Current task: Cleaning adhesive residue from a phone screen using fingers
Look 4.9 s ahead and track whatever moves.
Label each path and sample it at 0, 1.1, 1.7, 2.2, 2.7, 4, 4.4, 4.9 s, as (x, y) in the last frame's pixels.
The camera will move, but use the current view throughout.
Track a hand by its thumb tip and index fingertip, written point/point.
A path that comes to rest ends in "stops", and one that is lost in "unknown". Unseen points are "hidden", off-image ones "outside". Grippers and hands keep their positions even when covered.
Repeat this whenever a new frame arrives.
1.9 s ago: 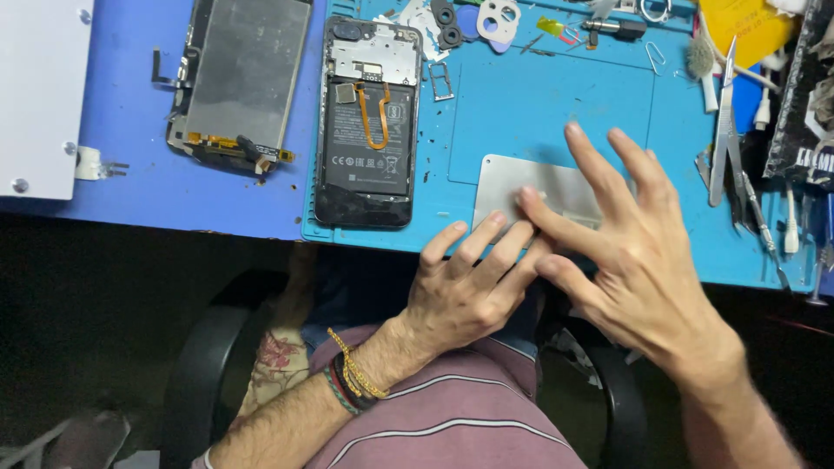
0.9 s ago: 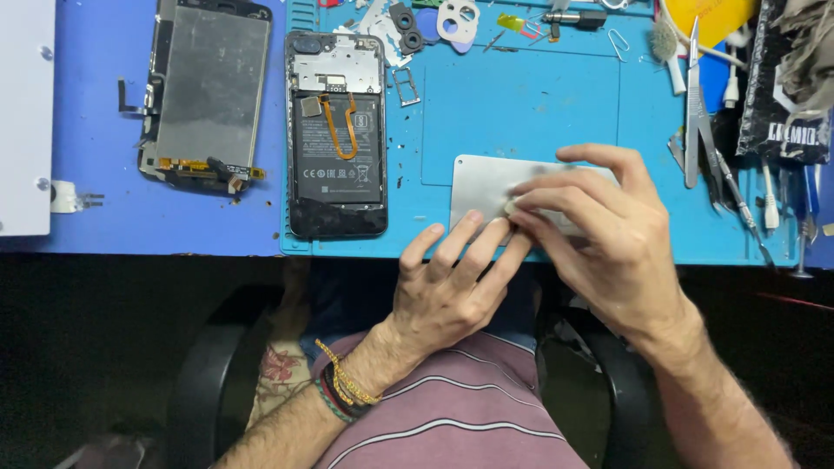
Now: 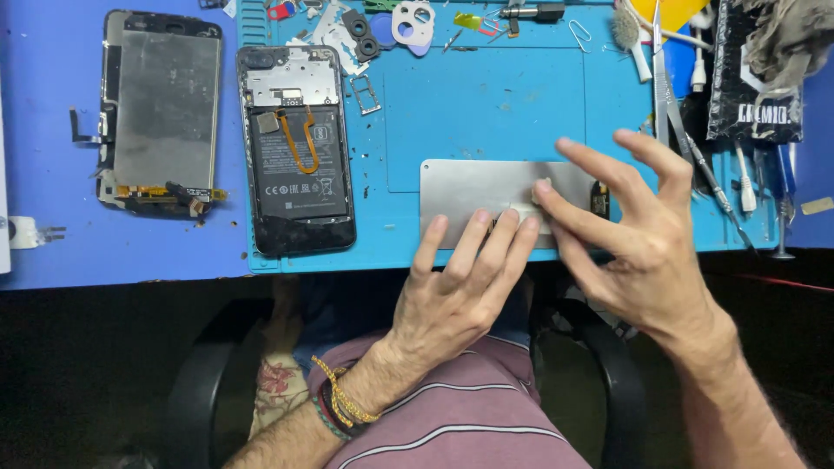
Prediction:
small whitish wad of adhesive: (536, 197) (547, 207) (531, 181) (527, 173) (534, 190) (523, 171) (521, 169) (509, 166)
right hand: (554, 213)/(537, 190) (565, 225)/(549, 210) (550, 186)/(534, 174) (524, 196)/(530, 155) (536, 228)/(535, 195) (529, 206)/(531, 166) (527, 199)/(528, 159) (510, 188)/(508, 150)

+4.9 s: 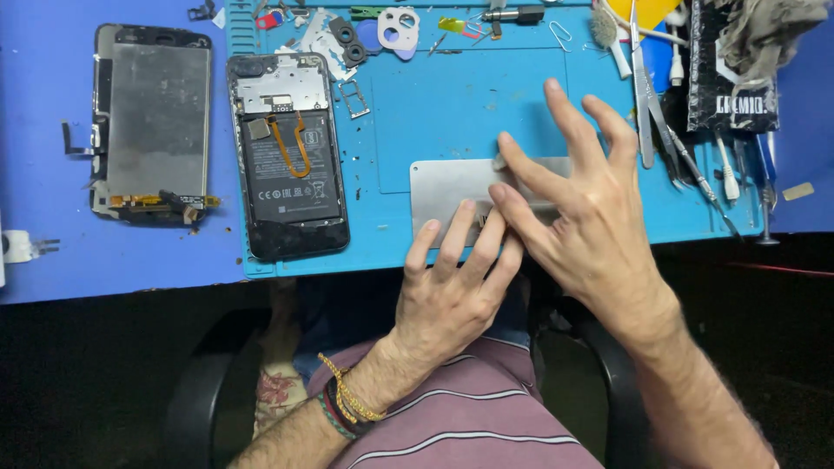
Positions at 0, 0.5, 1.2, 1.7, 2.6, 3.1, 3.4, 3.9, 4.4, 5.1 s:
small whitish wad of adhesive: (499, 163) (497, 171) (556, 195) (536, 172) (614, 174) (594, 168) (608, 174) (575, 174) (561, 164) (584, 169)
left hand: (501, 256)/(515, 230) (499, 259)/(515, 229) (507, 255)/(540, 224) (508, 256)/(529, 232) (502, 256)/(536, 220) (586, 228)/(604, 184) (596, 222)/(596, 186) (576, 228)/(590, 196) (570, 225)/(587, 200) (570, 222)/(588, 194)
right hand: (500, 184)/(497, 147) (501, 180)/(499, 164) (562, 186)/(561, 176) (513, 221)/(528, 129) (619, 167)/(628, 164) (607, 163)/(605, 154) (623, 166)/(619, 158) (579, 238)/(572, 153) (576, 161)/(571, 153) (611, 188)/(584, 171)

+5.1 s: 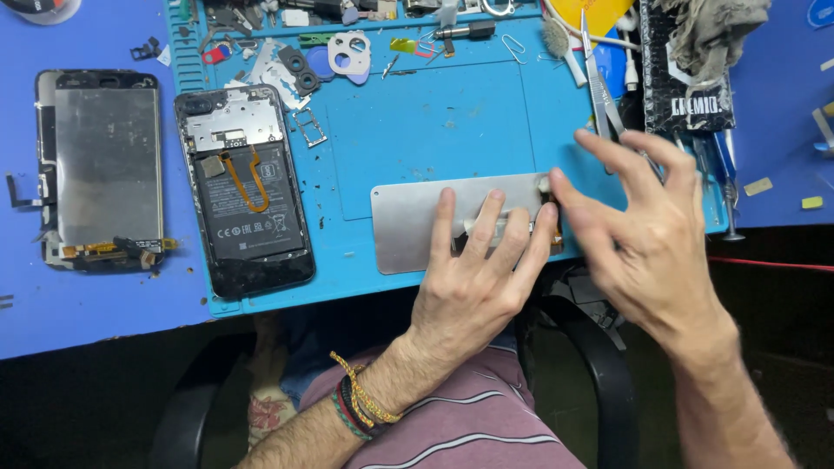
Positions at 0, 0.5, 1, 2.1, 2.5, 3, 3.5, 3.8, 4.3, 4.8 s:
small whitish wad of adhesive: (543, 184) (534, 173) (529, 169) (509, 179) (514, 182) (529, 179) (571, 213) (594, 232) (538, 246) (468, 255)
left hand: (534, 238)/(549, 209) (533, 243)/(543, 224) (531, 241)/(543, 217) (523, 243)/(532, 227) (522, 241)/(535, 223) (530, 244)/(544, 221) (543, 241)/(549, 209) (531, 264)/(549, 213) (466, 271)/(459, 227) (413, 285)/(403, 259)
right hand: (571, 202)/(545, 184) (537, 211)/(537, 158) (540, 197)/(534, 155) (530, 211)/(505, 176) (541, 207)/(517, 182) (551, 222)/(511, 192) (582, 181)/(584, 182) (583, 237)/(602, 219) (542, 252)/(544, 250) (479, 250)/(473, 252)

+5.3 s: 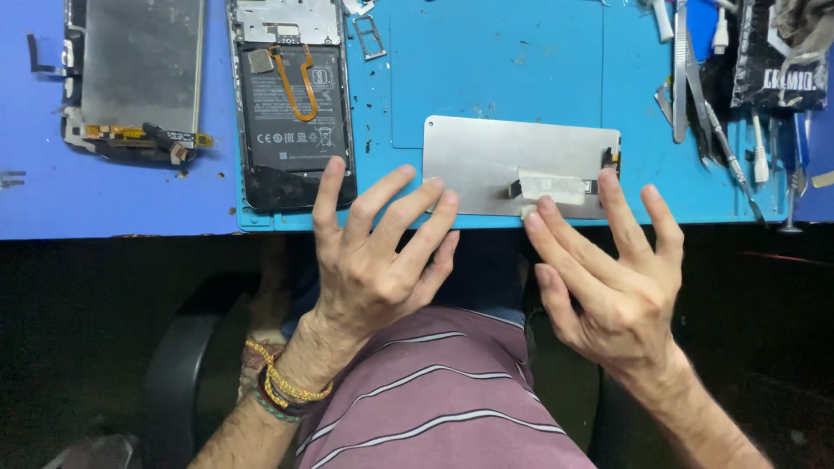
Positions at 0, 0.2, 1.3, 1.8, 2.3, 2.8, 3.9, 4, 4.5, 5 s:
small whitish wad of adhesive: (528, 211) (527, 211) (525, 213) (503, 170) (500, 159) (504, 168) (495, 169) (491, 148) (495, 172) (477, 149)
left hand: (453, 224)/(453, 199) (454, 224)/(454, 200) (502, 217)/(506, 191) (502, 219)/(499, 197) (505, 221)/(496, 203) (503, 222)/(498, 194) (503, 223)/(503, 193) (504, 237)/(500, 198) (496, 247)/(502, 192) (487, 240)/(493, 208)
right hand: (544, 259)/(525, 210) (533, 241)/(521, 195) (522, 233)/(537, 204) (517, 185)/(509, 169) (509, 185)/(508, 156) (521, 208)/(507, 176) (511, 179)/(496, 173) (496, 161)/(490, 133) (512, 225)/(500, 179) (486, 177)/(474, 121)

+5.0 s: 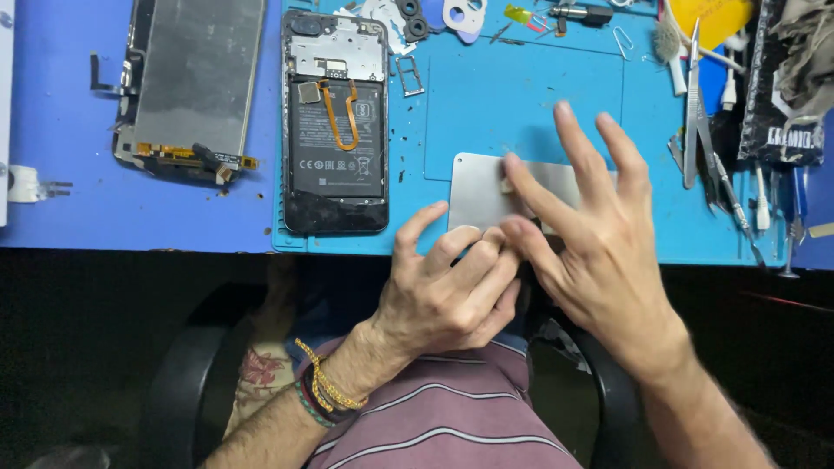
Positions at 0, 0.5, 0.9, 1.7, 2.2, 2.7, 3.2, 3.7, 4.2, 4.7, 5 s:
small whitish wad of adhesive: (507, 186) (510, 181) (484, 181) (444, 163) (441, 165) (435, 155) (432, 163) (444, 154) (442, 165) stops
left hand: (512, 272)/(518, 242) (506, 267)/(520, 230) (507, 269)/(509, 253) (499, 262)/(501, 262) (490, 275)/(506, 264) (489, 270)/(511, 252) (491, 269)/(510, 249) (487, 275)/(509, 255) (485, 280)/(508, 262) (490, 277)/(500, 272) (492, 276)/(510, 257)
right hand: (514, 213)/(506, 160) (521, 170)/(504, 157) (506, 234)/(491, 177) (453, 152)/(446, 146) (458, 210)/(449, 156) (444, 187)/(444, 137) (440, 151)/(438, 157) (455, 147)/(444, 148) (452, 184)/(447, 175) (442, 194)/(438, 169) (454, 192)/(445, 173)

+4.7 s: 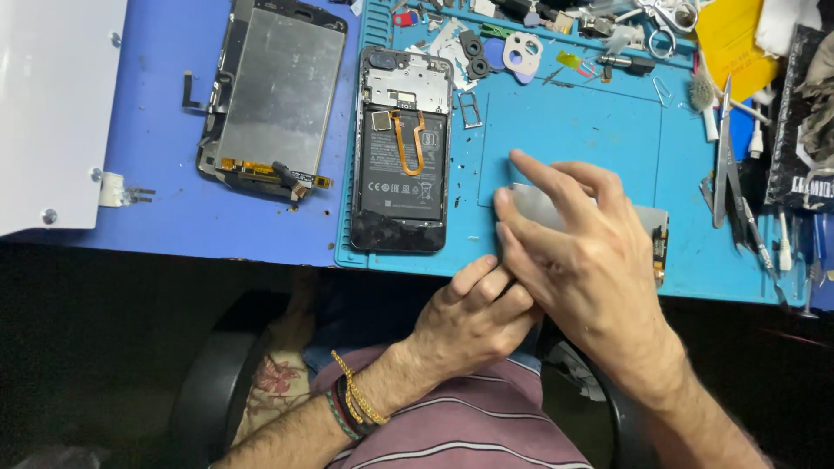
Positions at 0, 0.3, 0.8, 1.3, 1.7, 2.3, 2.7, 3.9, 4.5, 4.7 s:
small whitish wad of adhesive: (501, 196) (500, 196) (500, 197) (500, 190) (536, 224) (513, 254) (504, 252) (500, 256) hidden hidden
silver-backed phone screen panel: (584, 236) (585, 239) (587, 238) (588, 239) (584, 241) (584, 239) (584, 239) (586, 244) (625, 257) (623, 258)
left hand: (534, 303)/(541, 298) (536, 302)/(553, 285) (536, 302)/(551, 294) (535, 301)/(559, 280) (542, 305)/(569, 279) (526, 321)/(546, 293) (517, 319)/(544, 295) (535, 337)/(530, 300) (530, 313)/(522, 260) (516, 304)/(512, 256)
right hand: (500, 224)/(498, 201) (511, 223)/(503, 205) (510, 227)/(501, 209) (504, 202)/(508, 187) (539, 225)/(540, 212) (545, 266)/(532, 281) (515, 250)/(513, 242) (494, 287)/(511, 245) (515, 291)/(513, 253) (504, 295)/(520, 247)

